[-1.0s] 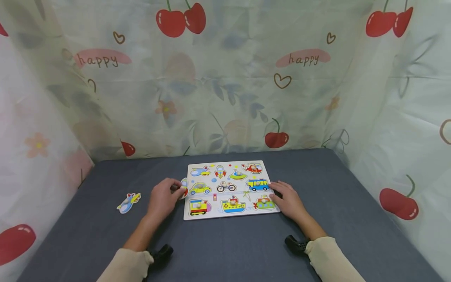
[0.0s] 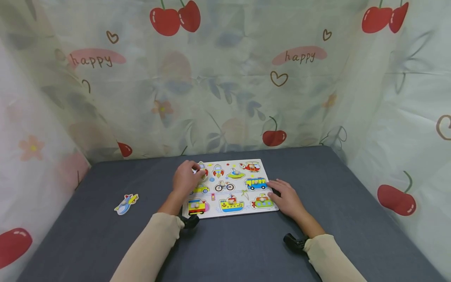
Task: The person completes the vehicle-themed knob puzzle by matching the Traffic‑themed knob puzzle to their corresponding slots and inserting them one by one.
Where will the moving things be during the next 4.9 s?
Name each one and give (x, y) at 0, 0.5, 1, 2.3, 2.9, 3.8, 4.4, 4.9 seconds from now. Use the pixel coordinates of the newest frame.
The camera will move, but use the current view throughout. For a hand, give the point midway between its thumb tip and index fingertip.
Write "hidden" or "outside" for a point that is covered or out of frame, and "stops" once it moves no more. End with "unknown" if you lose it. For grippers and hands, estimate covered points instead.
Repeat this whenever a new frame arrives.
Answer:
rocket puzzle piece: (201, 170) (211, 168) (215, 168) (217, 170) stops
left hand: (203, 170) (212, 168) (216, 167) (218, 169) (205, 170) (182, 180) (160, 185) (142, 196)

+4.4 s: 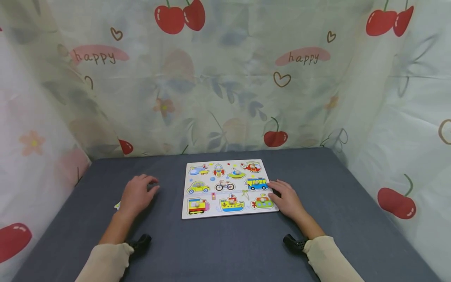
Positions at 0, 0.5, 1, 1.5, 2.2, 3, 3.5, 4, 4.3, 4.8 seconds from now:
airplane puzzle piece: hidden hidden (125, 202) (126, 201) (138, 194) (158, 185) (169, 180) (176, 175) (182, 172) (187, 167)
left hand: (161, 184) (143, 194) (134, 196) (130, 199) (141, 193) (160, 184) (170, 177) (178, 173) (182, 170) (189, 165)

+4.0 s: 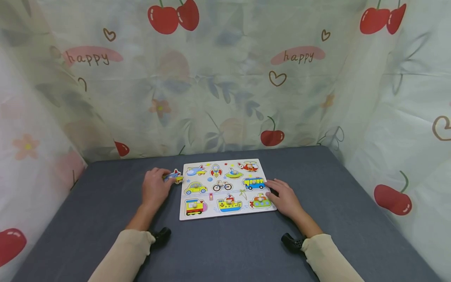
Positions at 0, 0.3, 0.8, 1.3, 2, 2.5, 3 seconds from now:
airplane puzzle piece: (173, 176) (179, 173) (184, 168) (191, 167) (196, 168) stops
left hand: (175, 174) (180, 170) (186, 166) (192, 165) (197, 165) stops

